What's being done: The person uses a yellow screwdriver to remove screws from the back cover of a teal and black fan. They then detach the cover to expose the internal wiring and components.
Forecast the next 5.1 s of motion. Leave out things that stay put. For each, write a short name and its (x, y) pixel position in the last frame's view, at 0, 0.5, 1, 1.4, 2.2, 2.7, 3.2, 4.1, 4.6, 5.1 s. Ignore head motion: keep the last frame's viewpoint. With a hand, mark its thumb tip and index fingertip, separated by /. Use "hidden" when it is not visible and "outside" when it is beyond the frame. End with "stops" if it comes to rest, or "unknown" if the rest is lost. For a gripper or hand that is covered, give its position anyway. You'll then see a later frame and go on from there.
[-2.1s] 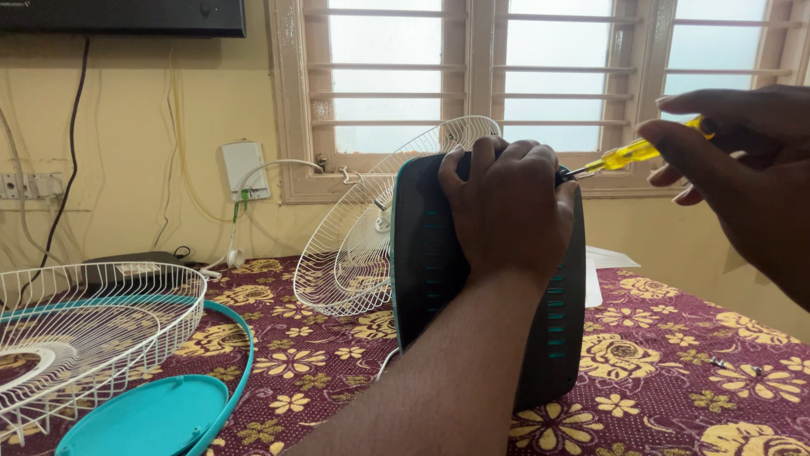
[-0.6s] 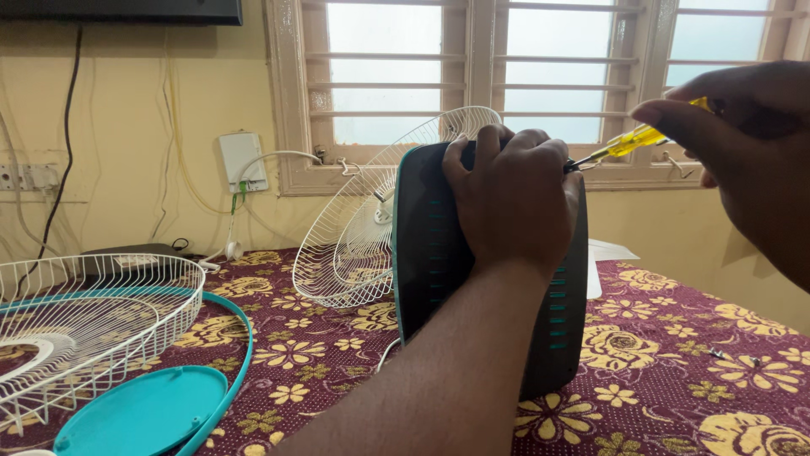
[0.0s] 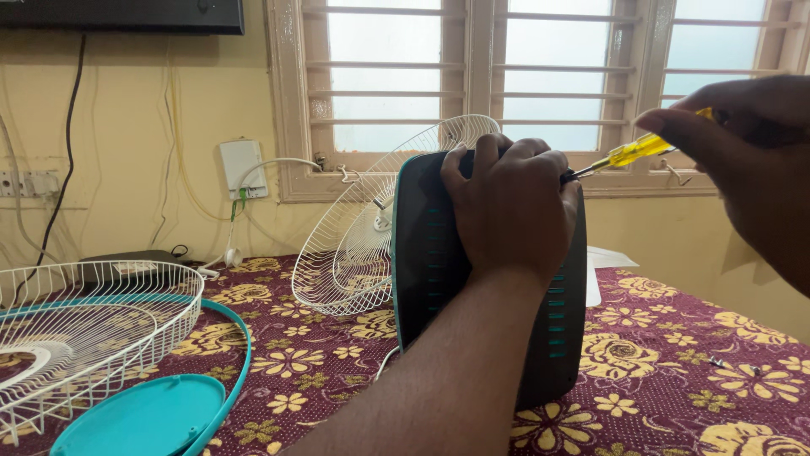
yellow screwdriver: (642, 148) (643, 147) (641, 147) (645, 145) (648, 143) (638, 145) (649, 142) (675, 190) (673, 202) (682, 211)
black fan base cover: (492, 279) (492, 278) (492, 277) (493, 278) (493, 279) (491, 278) (491, 277) (496, 279) (500, 283) (509, 278)
left hand: (576, 185)/(562, 175) (574, 183)/(561, 173) (574, 189)/(558, 175) (576, 189)/(556, 173) (576, 188)/(555, 169) (575, 186)/(554, 169) (575, 185)/(554, 174) (574, 188)/(554, 161) (476, 252)/(390, 237) (465, 259)/(402, 222)
right hand: (663, 141)/(651, 127) (664, 136)/(648, 123) (659, 140)/(630, 125) (677, 131)/(643, 118) (693, 127)/(652, 109) (626, 135)/(647, 122) (639, 125)/(658, 134) (625, 171)/(595, 187) (633, 179)/(610, 188) (646, 170)/(610, 195)

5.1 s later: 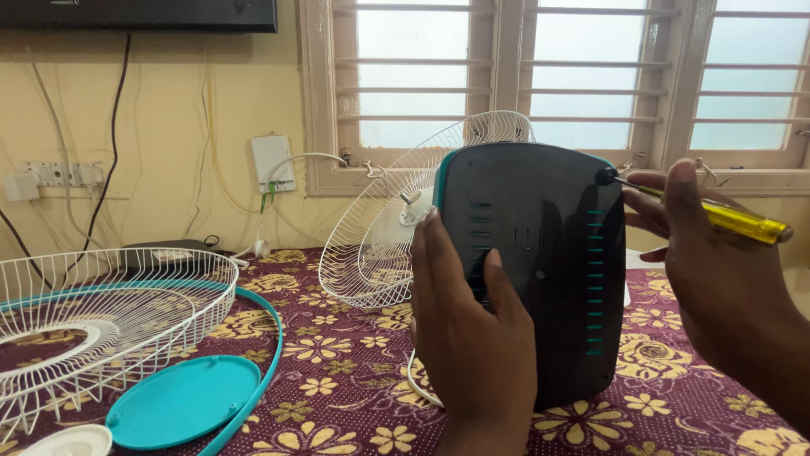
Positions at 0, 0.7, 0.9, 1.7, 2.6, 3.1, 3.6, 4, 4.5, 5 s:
yellow screwdriver: (709, 212) (714, 209) (717, 211) (715, 214) (696, 178) (692, 139) (679, 135) (682, 141) (682, 121) (676, 139)
left hand: (488, 256)/(426, 218) (489, 247)/(417, 203) (498, 248)/(424, 206) (487, 248)/(410, 208) (485, 248)/(406, 209) (483, 249)/(406, 236) (482, 246)/(409, 245) stops
right hand: (672, 170)/(633, 196) (688, 167)/(635, 188) (691, 167)/(639, 188) (702, 166)/(638, 185) (648, 156)/(621, 174) (708, 117)/(661, 150) (642, 122)/(667, 148) (697, 87)/(704, 109) (717, 81)/(688, 89) (675, 114)/(688, 129)

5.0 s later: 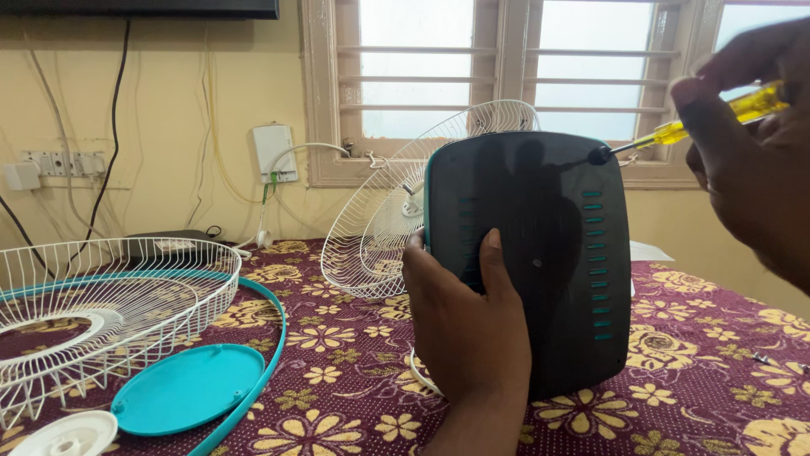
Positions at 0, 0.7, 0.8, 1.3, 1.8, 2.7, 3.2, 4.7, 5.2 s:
yellow screwdriver: (690, 127) (695, 122) (687, 130) (689, 112) (690, 115) (694, 116) (692, 113) (698, 124) (710, 124)
right hand: (689, 101)/(702, 116) (722, 95)/(726, 86) (696, 116)/(701, 126) (744, 73)/(713, 93) (750, 89)/(737, 38) (718, 83)/(728, 78) (724, 86)/(724, 88) (737, 99)/(719, 85) (746, 84)/(758, 145)

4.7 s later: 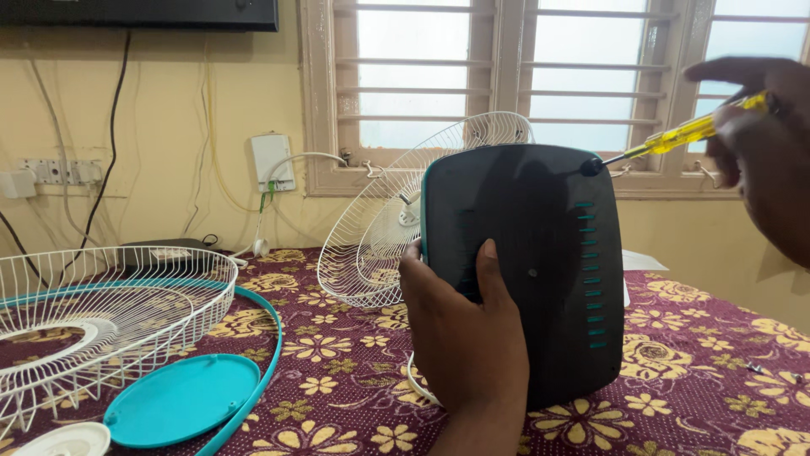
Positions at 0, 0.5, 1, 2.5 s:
yellow screwdriver: (688, 132) (700, 131) (784, 212) (744, 188)
black fan base cover: (524, 275) (526, 274) (526, 271) (563, 262)
left hand: (486, 245)/(413, 247) (484, 244)/(411, 242) (487, 241)/(423, 244) (616, 146)/(608, 85)
right hand: (725, 107)/(708, 94) (734, 93)/(747, 151) (788, 123)/(726, 138) (669, 144)/(735, 150)

